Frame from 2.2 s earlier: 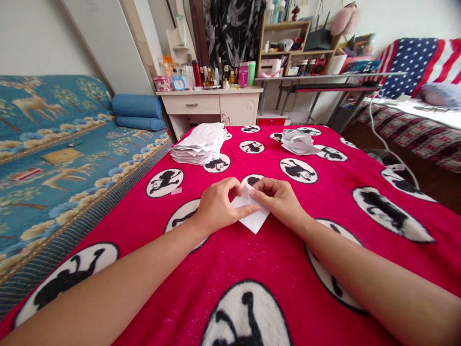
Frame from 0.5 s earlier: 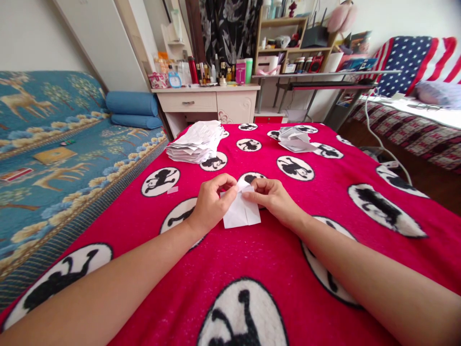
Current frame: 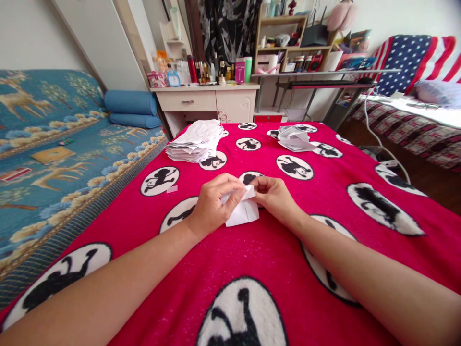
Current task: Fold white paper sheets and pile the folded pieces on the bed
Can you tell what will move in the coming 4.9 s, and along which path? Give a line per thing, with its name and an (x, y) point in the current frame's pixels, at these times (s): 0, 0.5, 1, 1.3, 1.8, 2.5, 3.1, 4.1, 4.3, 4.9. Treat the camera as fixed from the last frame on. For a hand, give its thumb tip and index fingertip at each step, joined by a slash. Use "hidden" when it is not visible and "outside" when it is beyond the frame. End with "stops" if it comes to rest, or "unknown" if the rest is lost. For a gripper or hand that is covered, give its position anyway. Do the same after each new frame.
small folded white paper: (243, 206) (242, 199) (247, 204) (247, 208) (247, 209) (247, 209) (247, 202) (247, 186) (247, 194) (245, 203)
left hand: (244, 192)/(248, 192) (240, 185)/(236, 180) (244, 203)/(242, 190) (240, 206)/(241, 203) (239, 206)/(245, 209) (245, 215)/(237, 211) (239, 209)/(225, 206) (248, 190)/(244, 197) (245, 196)/(242, 201) (247, 200)/(242, 192)
right hand: (243, 194)/(250, 194) (245, 189)/(245, 182) (247, 203)/(247, 196) (255, 204)/(253, 203) (259, 207)/(255, 212) (255, 213)/(255, 203) (253, 203)/(263, 200) (258, 179)/(258, 175) (250, 184)/(252, 181) (248, 199)/(249, 195)

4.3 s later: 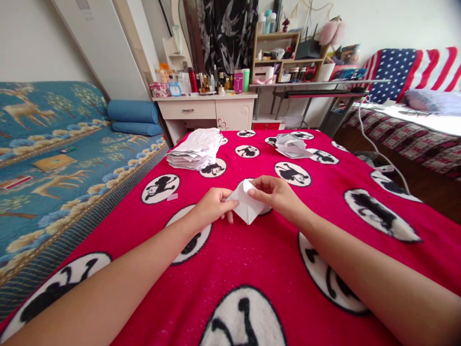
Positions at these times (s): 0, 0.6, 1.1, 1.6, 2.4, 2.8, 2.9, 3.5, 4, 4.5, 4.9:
small folded white paper: (246, 202) (245, 210) (245, 216) (244, 218) (240, 197) (242, 205) (247, 215) (250, 221) (241, 195) stops
left hand: (244, 203)/(242, 209) (246, 207)/(241, 199) (238, 210)/(241, 212) (237, 220)/(242, 222) (240, 195)/(238, 202) (241, 199)/(237, 210) (244, 205)/(237, 216) (251, 214)/(240, 223) (240, 191)/(234, 192) (240, 190)/(235, 192) (242, 194)/(235, 195)
right hand: (249, 192)/(251, 189) (247, 206)/(248, 202) (256, 213)/(248, 211) (248, 220)/(247, 213) (240, 200)/(245, 204) (243, 194)/(250, 205) (246, 192)/(253, 204) (251, 184)/(260, 204) (246, 190)/(251, 204) (246, 192)/(248, 202) (246, 198)/(246, 202)

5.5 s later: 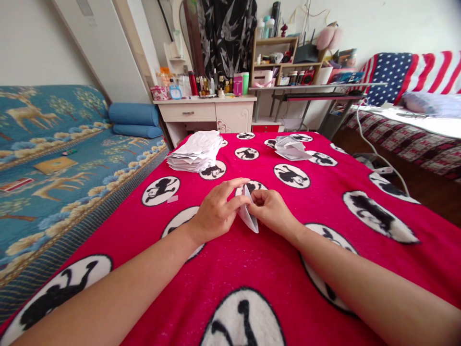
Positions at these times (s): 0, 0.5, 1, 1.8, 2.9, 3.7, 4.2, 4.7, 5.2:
small folded white paper: (249, 210) (249, 206) (244, 203) (243, 213) (242, 204) (245, 206) (248, 195) (246, 191) (244, 185)
left hand: (237, 205)/(252, 202) (243, 213)/(245, 207) (248, 208)/(240, 211) (247, 204)/(246, 203) (238, 197)/(240, 199) (234, 198)/(237, 197) (234, 202)/(237, 201) (229, 194)/(230, 194) (233, 200)/(234, 186)
right hand: (247, 205)/(254, 211) (253, 200)/(257, 206) (248, 192)/(249, 203) (241, 200)/(244, 203) (237, 210)/(245, 208) (252, 192)/(253, 197) (263, 185)/(263, 187) stops

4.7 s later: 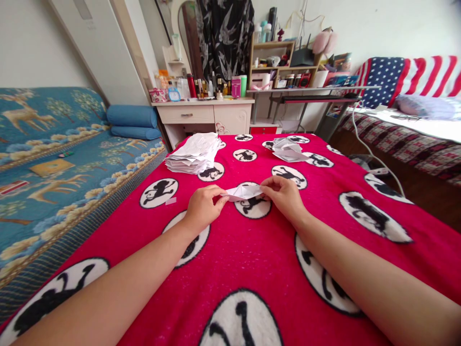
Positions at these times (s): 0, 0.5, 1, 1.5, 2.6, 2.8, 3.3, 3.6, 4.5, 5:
left hand: (227, 196)/(228, 196) (231, 201)/(233, 188) (231, 201)/(233, 189) (225, 201)/(231, 185) (223, 204)/(229, 193) (223, 204)/(225, 199) (238, 201)/(245, 189) (226, 197)/(225, 188) (225, 196)/(229, 178) (225, 196)/(232, 185)
right hand: (261, 187)/(261, 187) (261, 190)/(260, 189) (264, 190)/(263, 191) (263, 191)/(261, 188) (262, 199)/(255, 196) (261, 198)/(256, 198) (252, 196)/(243, 189) (260, 194)/(256, 191) (262, 188)/(261, 188) (271, 182)/(268, 183)

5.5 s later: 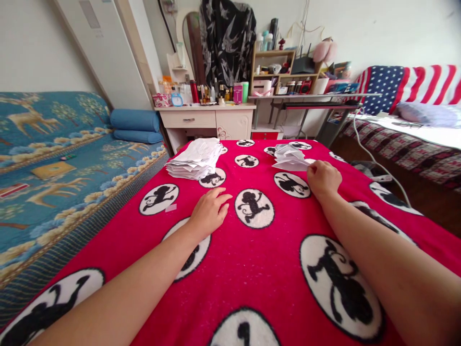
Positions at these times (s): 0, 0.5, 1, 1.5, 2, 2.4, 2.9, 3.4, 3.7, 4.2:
creased white printed paper sheet: (200, 151) (200, 151) (200, 151) (200, 151) (201, 152) (231, 156) (252, 200) (251, 218) (250, 221) (247, 217)
left hand: (227, 204)/(233, 197) (227, 204)/(234, 197) (208, 179)/(212, 170) (205, 167)/(197, 155) (197, 163)/(198, 163) (207, 155)/(209, 153) (214, 188)/(220, 189) (221, 193)/(216, 183) (235, 211)/(222, 183) (228, 202)/(229, 197)
right hand: (312, 167)/(311, 167) (307, 169)/(310, 169) (281, 180)/(281, 177) (273, 183)/(273, 186) (273, 184)/(274, 188) (267, 184)/(270, 187) (269, 195)/(267, 187) (262, 206)/(262, 197) (261, 210)/(263, 198) (263, 214)/(258, 200)

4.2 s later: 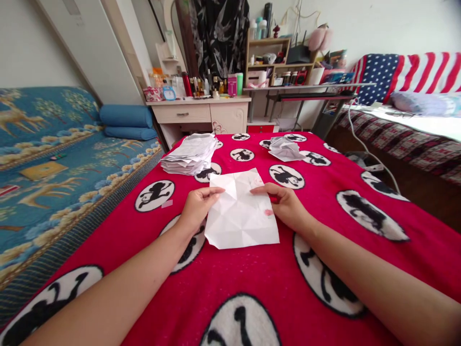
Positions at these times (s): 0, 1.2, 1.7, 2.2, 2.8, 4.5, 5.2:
creased white printed paper sheet: (241, 210) (244, 192) (242, 187) (255, 213) (251, 212) (246, 209) (242, 218)
left hand: (223, 196)/(224, 191) (230, 202)/(223, 183) (230, 193)/(231, 195) (232, 195)/(231, 190) (231, 199)/(228, 194) (220, 180)/(236, 194) (230, 205)/(230, 200)
right hand: (257, 206)/(253, 193) (261, 190)/(269, 171) (250, 197)/(251, 181) (259, 197)/(253, 198) (257, 195)/(255, 193) (258, 191)/(265, 198) (251, 211)/(243, 207)

